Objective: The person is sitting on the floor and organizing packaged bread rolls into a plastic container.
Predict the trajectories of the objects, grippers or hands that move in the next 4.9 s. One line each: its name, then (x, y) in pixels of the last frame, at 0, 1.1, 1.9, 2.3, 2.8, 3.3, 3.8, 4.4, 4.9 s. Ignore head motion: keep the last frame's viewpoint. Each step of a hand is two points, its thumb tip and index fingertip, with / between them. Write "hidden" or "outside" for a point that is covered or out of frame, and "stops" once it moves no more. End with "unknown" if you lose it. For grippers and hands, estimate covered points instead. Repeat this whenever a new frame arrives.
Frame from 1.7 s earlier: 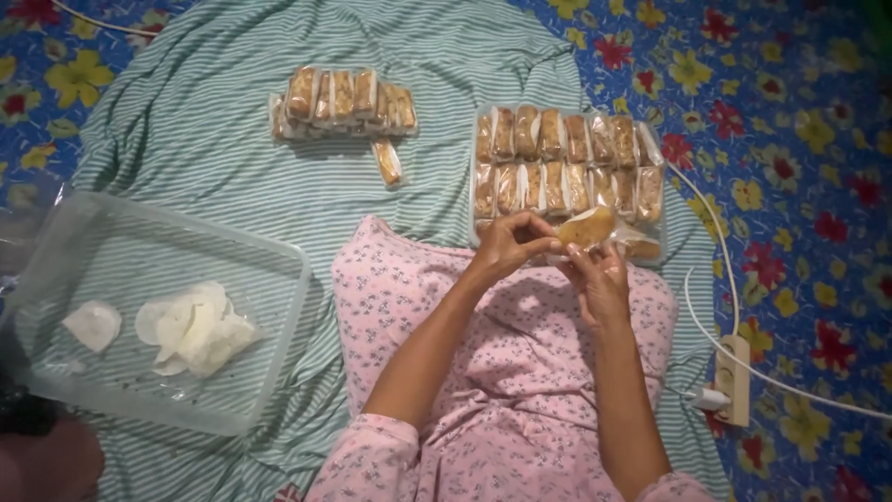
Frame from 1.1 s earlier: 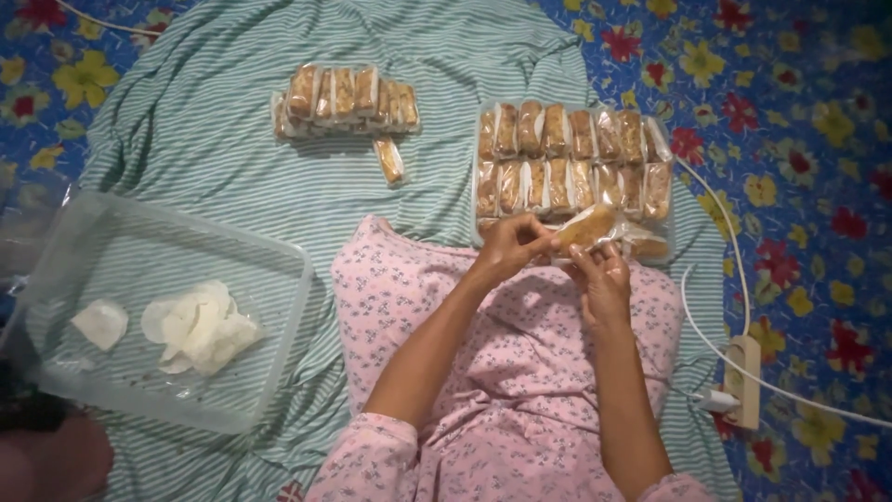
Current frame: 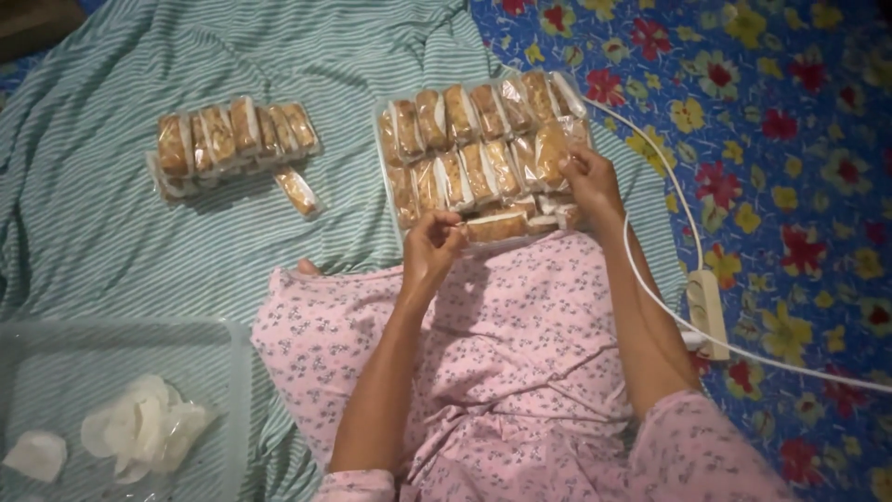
plastic-wrapped bread roll: (297, 192) (297, 192) (296, 191) (289, 182) (286, 178) (303, 178) (350, 146) (466, 236) (481, 229)
left hand: (462, 229)/(459, 217) (456, 227)/(450, 219) (289, 180)/(290, 184) (296, 194)/(279, 186) (294, 186)/(276, 184) (322, 194)/(298, 184) (363, 164)/(348, 152) (477, 273)/(466, 228) (496, 261)/(479, 221)
right hand: (561, 160)/(569, 146) (546, 190)/(555, 171) (522, 228)/(520, 218) (520, 225)/(517, 217) (520, 226)/(516, 220) (518, 227)/(514, 220) (524, 231)/(519, 223) (489, 246)/(486, 221) (483, 240)/(489, 223)

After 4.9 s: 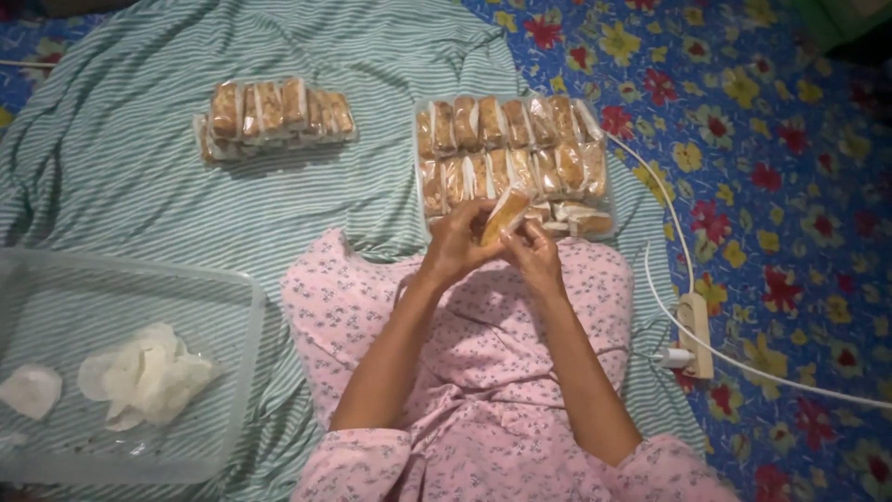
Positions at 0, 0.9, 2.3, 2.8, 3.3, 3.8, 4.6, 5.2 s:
plastic-wrapped bread roll: (505, 216) (505, 237) (520, 253) (519, 260) (524, 258) (521, 252) (522, 257) (520, 261)
left hand: (514, 248)/(503, 209) (503, 228)/(497, 207) (500, 235)/(495, 226) (501, 230)/(502, 224) (509, 239)/(502, 227) (493, 215)/(491, 215) (496, 230)/(497, 228) (498, 232)/(502, 221)
right hand: (503, 230)/(508, 217) (506, 247)/(505, 229) (515, 256)/(502, 246) (515, 260)/(502, 252) (516, 258)/(505, 249) (516, 256)/(502, 248) (520, 261)/(498, 251) (518, 260)/(495, 251)

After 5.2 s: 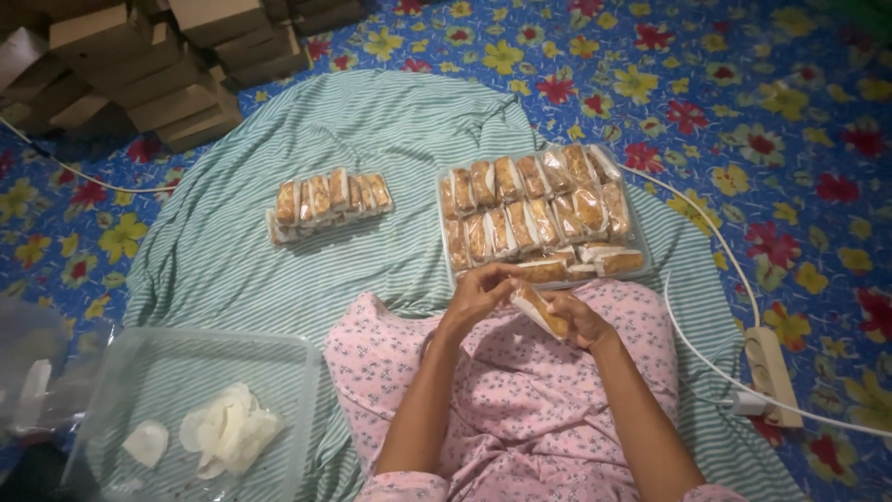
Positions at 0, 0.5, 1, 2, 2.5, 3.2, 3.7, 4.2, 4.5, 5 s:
right hand: (545, 309)/(524, 302) (545, 311)/(524, 302) (537, 308)/(515, 295) (541, 297)/(527, 282) (545, 303)/(529, 290) (546, 302)/(531, 288) (547, 301)/(524, 292) (546, 305)/(520, 298) stops

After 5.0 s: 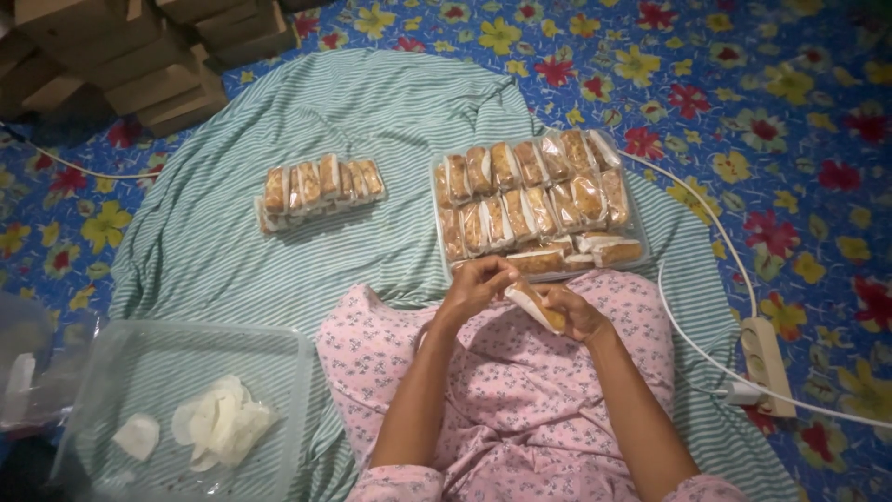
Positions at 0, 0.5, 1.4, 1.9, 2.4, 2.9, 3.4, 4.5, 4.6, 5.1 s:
right hand: (544, 308)/(516, 299) (541, 310)/(515, 300) (541, 307)/(519, 294) (541, 306)/(517, 296) (539, 303)/(513, 290) (542, 302)/(518, 284) stops

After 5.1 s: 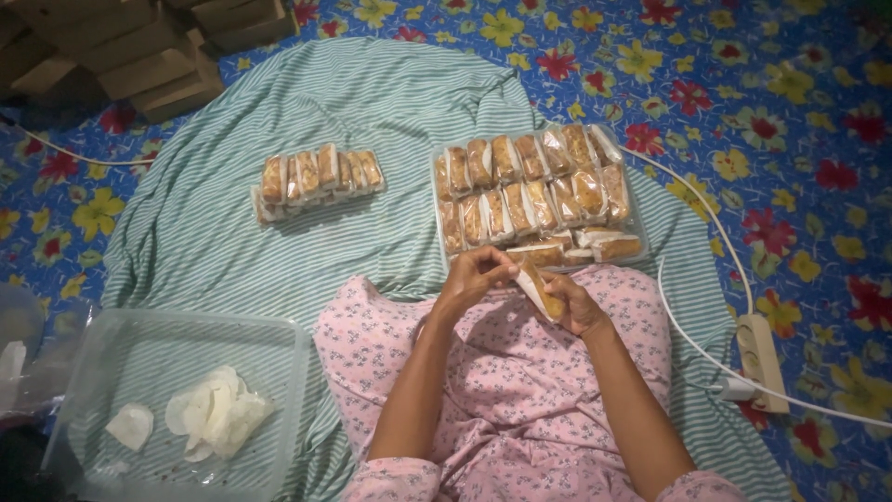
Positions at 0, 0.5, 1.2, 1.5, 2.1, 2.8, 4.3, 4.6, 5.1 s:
plastic-wrapped bread roll: (539, 290) (540, 292) (540, 281) (562, 219) (560, 206) (561, 203) (552, 215) stops
left hand: (524, 272)/(518, 267) (529, 275)/(523, 263) (519, 265)/(510, 258) (507, 253)/(501, 251) (508, 255)/(502, 252) (506, 259)/(500, 257) (279, 212)/(256, 209) (284, 207)/(271, 213) (293, 208)/(258, 211)
right hand: (544, 292)/(524, 276) (543, 293)/(522, 274) (541, 280)/(537, 268) (563, 229)/(572, 212) (566, 211)/(578, 201) (564, 233)/(574, 215) (672, 329)/(670, 324) (683, 353)/(684, 349) (682, 327)/(687, 326)

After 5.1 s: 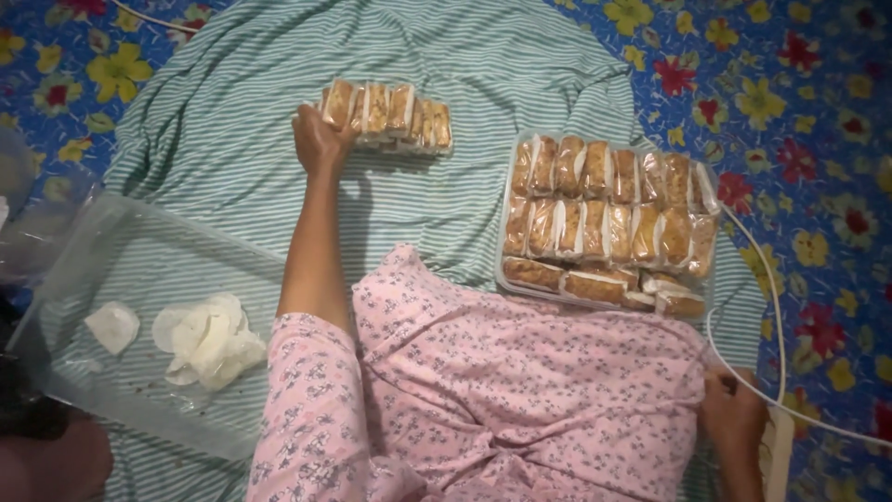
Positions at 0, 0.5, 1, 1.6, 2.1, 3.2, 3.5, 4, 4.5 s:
plastic-wrapped bread roll: (337, 106) (341, 108) (526, 135) (594, 260) (610, 285) (566, 325) (569, 336) (562, 362) (564, 346)
left hand: (355, 126)/(316, 116) (357, 111)/(323, 125) (513, 167)/(489, 159) (577, 290)/(559, 248) (575, 281)/(572, 257) (556, 257)/(561, 252) (570, 296)/(582, 281) (566, 323)/(573, 313) (568, 286)/(567, 286)
right hand: (712, 378)/(715, 378) (713, 374)/(714, 374) (667, 382)/(675, 371) (603, 281)/(580, 272) (608, 280)/(600, 273) (577, 322)/(558, 300) (582, 324)/(557, 303) (572, 341)/(543, 337) (575, 330)/(548, 319)

